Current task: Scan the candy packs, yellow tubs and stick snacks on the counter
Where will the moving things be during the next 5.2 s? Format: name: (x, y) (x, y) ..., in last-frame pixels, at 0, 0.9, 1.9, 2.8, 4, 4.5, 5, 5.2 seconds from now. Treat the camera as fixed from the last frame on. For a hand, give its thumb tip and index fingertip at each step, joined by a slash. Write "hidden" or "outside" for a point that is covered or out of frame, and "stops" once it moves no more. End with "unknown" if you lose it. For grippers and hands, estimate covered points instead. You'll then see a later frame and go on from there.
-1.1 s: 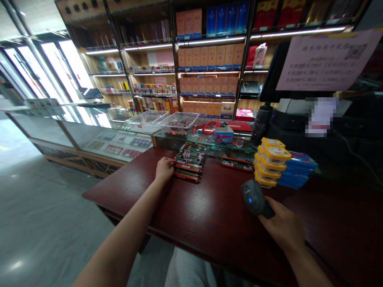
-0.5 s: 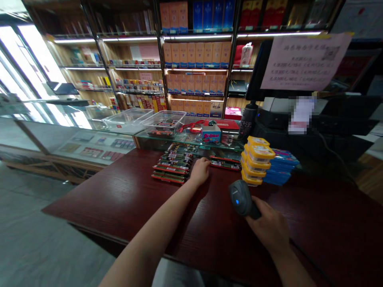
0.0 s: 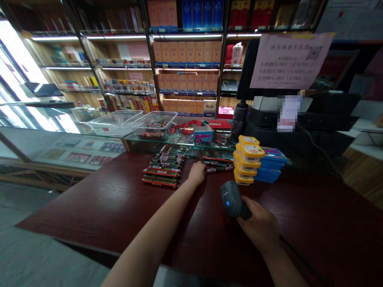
dark wrapped stick snack: (218, 169) (206, 169) (205, 172) (163, 175) (165, 180) (163, 190) (154, 187) (154, 187)
left hand: (204, 173)/(207, 171) (196, 179)/(198, 178) (192, 175)/(196, 171) (144, 182)/(147, 172) (156, 188)/(152, 171) (157, 191)/(155, 174) (182, 178)/(182, 167) (200, 172)/(203, 165)
right hand: (242, 210)/(239, 199) (229, 214)/(230, 204) (242, 211)/(241, 200) stops

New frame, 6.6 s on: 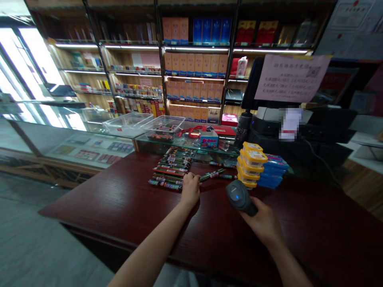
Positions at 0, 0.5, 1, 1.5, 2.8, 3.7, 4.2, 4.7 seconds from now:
gray handheld barcode scanner: (239, 196) (240, 197) (238, 196) (235, 201) (233, 202) (235, 200) (235, 198) (239, 197)
dark wrapped stick snack: (211, 175) (208, 173) (208, 173) (209, 171) (185, 157) hidden hidden hidden
dark wrapped stick snack: (224, 176) (224, 176) (224, 176) (224, 176) (224, 176) (221, 176) (217, 175) (213, 170)
left hand: (199, 183)/(202, 180) (198, 182)/(200, 178) (198, 182)/(200, 178) (195, 179)/(200, 172) (180, 157)/(185, 153) (209, 181)/(209, 178) (204, 180)/(206, 178) (202, 177)/(204, 174)
right hand: (242, 207)/(242, 197) (237, 210)/(239, 204) (237, 209)/(237, 201) (242, 210)/(241, 199) (242, 211)/(239, 201) (244, 210)/(242, 200) (241, 208)/(240, 197) (235, 210)/(236, 204)

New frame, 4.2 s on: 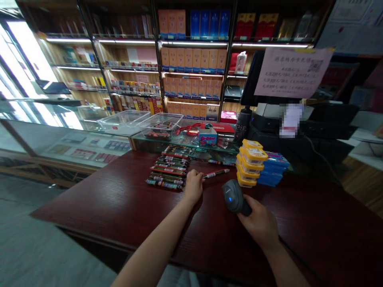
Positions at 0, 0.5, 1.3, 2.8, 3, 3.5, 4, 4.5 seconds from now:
dark wrapped stick snack: (215, 174) (212, 169) (208, 159) (178, 161) (179, 163) hidden hidden hidden
left hand: (202, 179)/(204, 177) (201, 176)/(202, 173) (191, 166)/(195, 162) (169, 162)/(173, 159) (170, 163)/(174, 160) (187, 159)/(192, 156) (211, 164)/(215, 161) (210, 169)/(210, 169)
right hand: (240, 208)/(239, 196) (234, 211)/(235, 203) (241, 210)/(241, 199) stops

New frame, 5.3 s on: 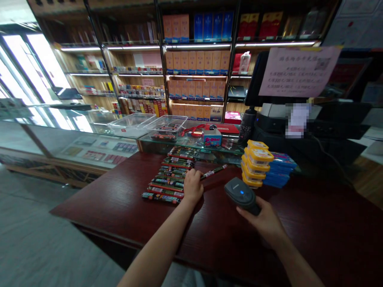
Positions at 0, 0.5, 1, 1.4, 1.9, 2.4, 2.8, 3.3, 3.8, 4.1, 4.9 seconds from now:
gray handheld barcode scanner: (241, 194) (238, 199) (242, 200) (240, 202) (240, 202) (238, 200) (258, 193) (280, 197) (269, 201) (254, 208) (248, 211)
dark wrapped stick snack: (212, 171) (213, 171) (211, 164) (177, 169) (177, 172) (171, 169) stops
small yellow tub: (261, 156) (261, 156) (261, 156) (261, 156) (261, 156) (261, 156) (261, 156) (261, 152) (226, 168) (214, 177) (217, 176)
left hand: (198, 181)/(202, 178) (200, 181)/(203, 178) (192, 172)/(199, 165) (162, 171)/(167, 167) (162, 174)/(169, 169) (191, 175)/(196, 168) (230, 169)/(237, 159) (254, 159)/(258, 156) (217, 169)/(221, 167) (206, 180)/(208, 177) (209, 181)/(211, 178)
right hand: (238, 207)/(240, 200) (236, 211)/(236, 204) (248, 211)/(248, 199) (246, 213)/(246, 200) (246, 213)/(246, 201) (247, 211)/(244, 200) (259, 205)/(261, 198) (276, 208)/(277, 204) (268, 216)/(268, 205) (250, 226)/(249, 211) (244, 228)/(243, 214)

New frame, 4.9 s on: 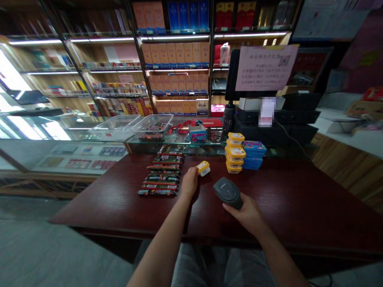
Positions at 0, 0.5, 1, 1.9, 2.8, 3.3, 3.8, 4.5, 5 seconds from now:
gray handheld barcode scanner: (227, 192) (231, 184) (232, 188) (233, 187) (229, 185) (226, 189) (230, 186) (231, 190) (231, 190)
small yellow tub: (203, 168) (197, 164) (192, 160) stops
small yellow tub: (237, 152) (237, 152) (237, 152) (237, 151) (199, 167) (200, 168) (200, 169) (189, 153) (189, 152)
left hand: (197, 173)/(199, 171) (191, 171)/(195, 166) (190, 165)/(191, 167) (231, 157)/(235, 152) (194, 171)/(194, 170) (195, 173)/(195, 171) (195, 174)/(196, 172) (183, 157)/(186, 155) (183, 160)/(187, 155)
right hand: (224, 205)/(224, 195) (237, 192)/(237, 190) (241, 196)/(238, 189) (243, 195)/(240, 188) (231, 196)/(230, 189) (225, 201)/(224, 192) (238, 195)/(236, 189) stops

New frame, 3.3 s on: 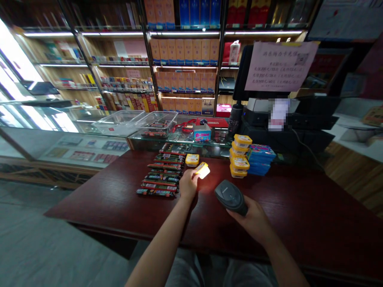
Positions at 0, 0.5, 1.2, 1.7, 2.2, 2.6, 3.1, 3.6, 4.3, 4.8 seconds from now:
gray handheld barcode scanner: (230, 196) (234, 192) (235, 196) (234, 196) (236, 193) (237, 191) (238, 193) (234, 196) (240, 195) (241, 198)
small yellow tub: (203, 170) (203, 171) (192, 153) stops
small yellow tub: (241, 163) (241, 163) (241, 163) (241, 163) (241, 163) (240, 162) (213, 166) (206, 170) (206, 170) (196, 151)
left hand: (197, 175)/(197, 173) (197, 176)/(198, 173) (186, 157)/(189, 155) (185, 159)/(190, 154) (220, 168)/(223, 162) (233, 167)/(237, 166) (207, 170)/(209, 168) (200, 175)/(201, 174) (200, 175)/(202, 174) (190, 158)/(193, 155)
right hand: (228, 209)/(227, 198) (242, 203)/(240, 196) (244, 204)/(240, 196) (245, 204)/(240, 196) (246, 202)/(244, 198) (248, 203)/(246, 196) (248, 204)/(246, 198) (234, 208)/(232, 199) (249, 206)/(247, 199) (252, 206)/(248, 198)

